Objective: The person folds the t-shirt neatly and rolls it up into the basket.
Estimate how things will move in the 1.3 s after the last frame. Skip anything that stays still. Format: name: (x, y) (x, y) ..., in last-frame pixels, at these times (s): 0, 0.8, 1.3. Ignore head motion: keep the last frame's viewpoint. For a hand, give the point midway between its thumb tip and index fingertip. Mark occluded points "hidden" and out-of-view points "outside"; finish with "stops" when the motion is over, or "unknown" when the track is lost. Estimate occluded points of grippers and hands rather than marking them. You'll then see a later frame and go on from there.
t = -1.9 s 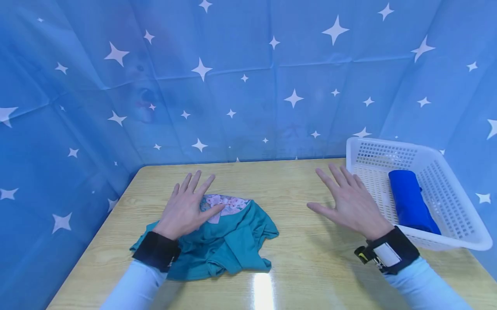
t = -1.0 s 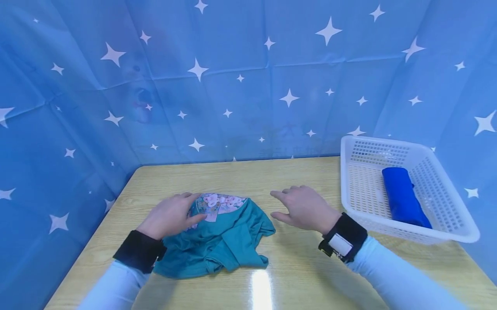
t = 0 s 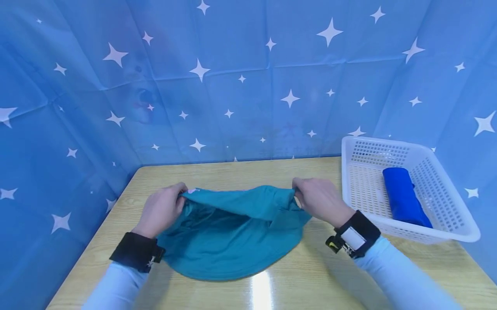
teal t-shirt with round print: (231, 228) (255, 176) hidden
left hand: (186, 195) (178, 144) unknown
right hand: (293, 192) (336, 121) unknown

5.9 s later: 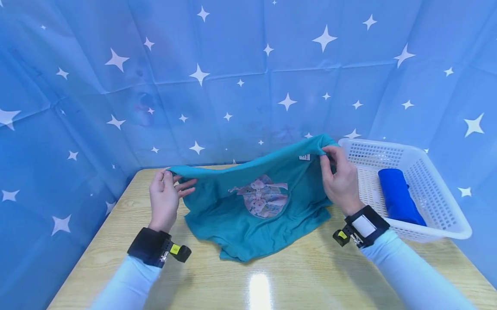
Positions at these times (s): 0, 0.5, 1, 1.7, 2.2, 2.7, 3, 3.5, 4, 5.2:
teal t-shirt with round print: (259, 202) (258, 194) (257, 193) (258, 239) (259, 244) (258, 243) (258, 243) (259, 244) (262, 241) (269, 219)
left hand: (175, 169) (179, 166) (132, 170) (210, 195) (210, 223) (205, 213) (210, 213) (211, 214) (220, 207) (226, 202)
right hand: (322, 153) (322, 153) (334, 159) (288, 195) (295, 218) (322, 208) (325, 210) (330, 211) (290, 197) (288, 199)

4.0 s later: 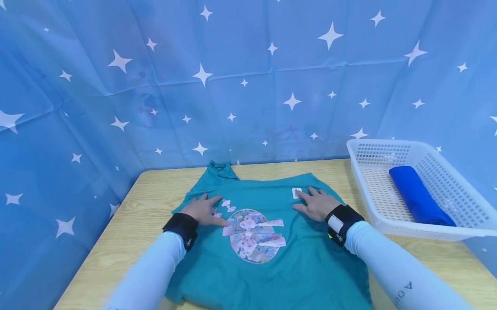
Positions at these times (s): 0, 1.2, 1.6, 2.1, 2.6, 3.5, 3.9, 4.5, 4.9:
teal t-shirt with round print: (268, 243) (275, 220) (275, 218) (275, 219) (274, 208) (272, 210) (273, 207) (272, 234) (273, 236)
left hand: (224, 208) (231, 203) (223, 240) (210, 251) (209, 214) (220, 234) (214, 219) unknown
right hand: (295, 198) (294, 200) (310, 246) (342, 261) (337, 223) (336, 227) (340, 223) unknown

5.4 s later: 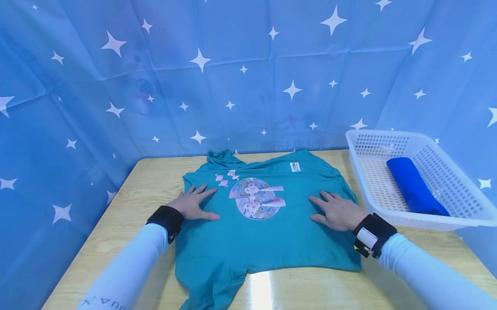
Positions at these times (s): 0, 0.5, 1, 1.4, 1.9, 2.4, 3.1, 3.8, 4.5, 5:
left hand: (217, 202) (222, 246) (241, 293) (230, 245) (214, 202) (223, 173) (225, 174) (218, 184) (210, 241) (202, 286)
right hand: (309, 207) (314, 240) (316, 249) (322, 234) (313, 212) (307, 176) (303, 176) (312, 180) (338, 252) (351, 271)

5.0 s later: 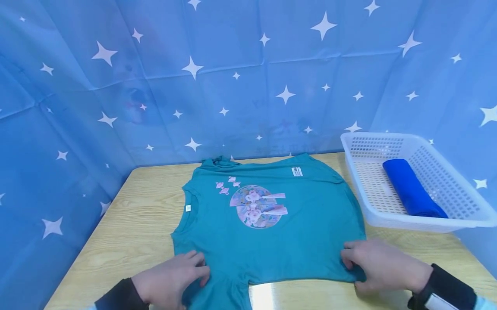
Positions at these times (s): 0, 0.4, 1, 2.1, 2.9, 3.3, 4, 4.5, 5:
teal t-shirt with round print: (266, 223) (266, 224) (266, 226) (263, 213) (263, 210) (264, 211) (266, 214) (263, 221) (263, 221)
left hand: (198, 298) (192, 293) (185, 284) (195, 222) (199, 209) (195, 246) (189, 252) (187, 252) (202, 239)
right hand: (350, 277) (356, 272) (358, 281) (329, 214) (327, 209) (319, 230) (332, 238) (324, 235) (322, 234)

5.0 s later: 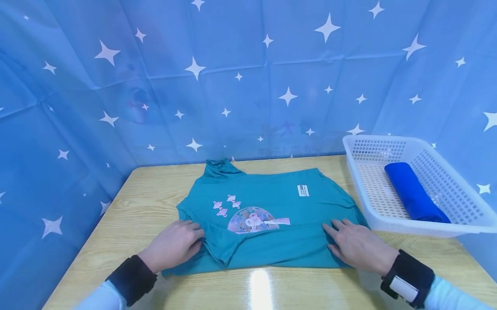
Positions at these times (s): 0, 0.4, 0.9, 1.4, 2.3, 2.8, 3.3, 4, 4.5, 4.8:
teal t-shirt with round print: (264, 222) (266, 221) (265, 222) (266, 222) (265, 222) (264, 224) (264, 241) (266, 250) stops
left hand: (202, 239) (215, 196) (220, 217) (233, 198) (220, 236) (213, 252) (209, 269) (206, 245) stops
right hand: (323, 236) (323, 236) (323, 235) (324, 237) (321, 243) (324, 248) (328, 264) (324, 248) (326, 253) (327, 252)

